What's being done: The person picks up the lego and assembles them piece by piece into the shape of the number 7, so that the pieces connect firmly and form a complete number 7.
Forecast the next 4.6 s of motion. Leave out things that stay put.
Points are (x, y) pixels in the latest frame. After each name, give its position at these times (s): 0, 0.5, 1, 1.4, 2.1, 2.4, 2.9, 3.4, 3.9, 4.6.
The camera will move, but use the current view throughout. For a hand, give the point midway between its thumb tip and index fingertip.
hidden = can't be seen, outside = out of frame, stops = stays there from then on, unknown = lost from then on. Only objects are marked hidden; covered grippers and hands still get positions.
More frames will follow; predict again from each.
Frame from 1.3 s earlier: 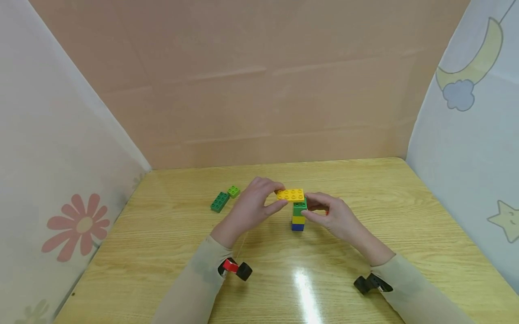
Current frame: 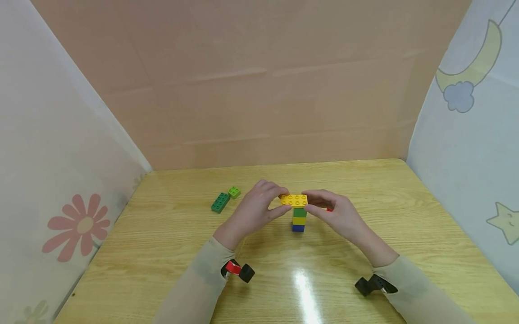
flat yellow 2x4 lego plate: (294, 200) (294, 200) (294, 200) (294, 200) (294, 201) (294, 201) (298, 201) (326, 201) (347, 203) (361, 200)
green, yellow and blue lego stack: (299, 219) (299, 219) (299, 219) (299, 219) (299, 220) (298, 219) (302, 219) (328, 220) (348, 222) (359, 219)
left hand: (294, 204) (294, 204) (294, 205) (294, 205) (294, 205) (294, 205) (298, 202) (304, 199) (326, 207) (343, 213)
right hand: (309, 202) (308, 204) (307, 205) (307, 205) (308, 205) (307, 206) (311, 207) (339, 206) (363, 208) (376, 206)

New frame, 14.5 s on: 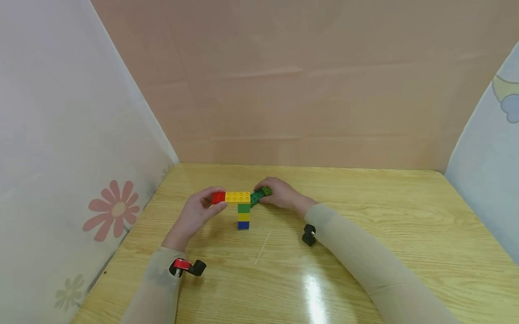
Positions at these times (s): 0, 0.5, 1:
flat yellow 2x4 lego plate: (238, 197) (226, 190) (217, 189)
green, yellow and blue lego stack: (244, 216) (233, 209) (226, 207)
small red lego piece: (218, 197) (207, 193) (199, 192)
left hand: (229, 199) (217, 194) (209, 192)

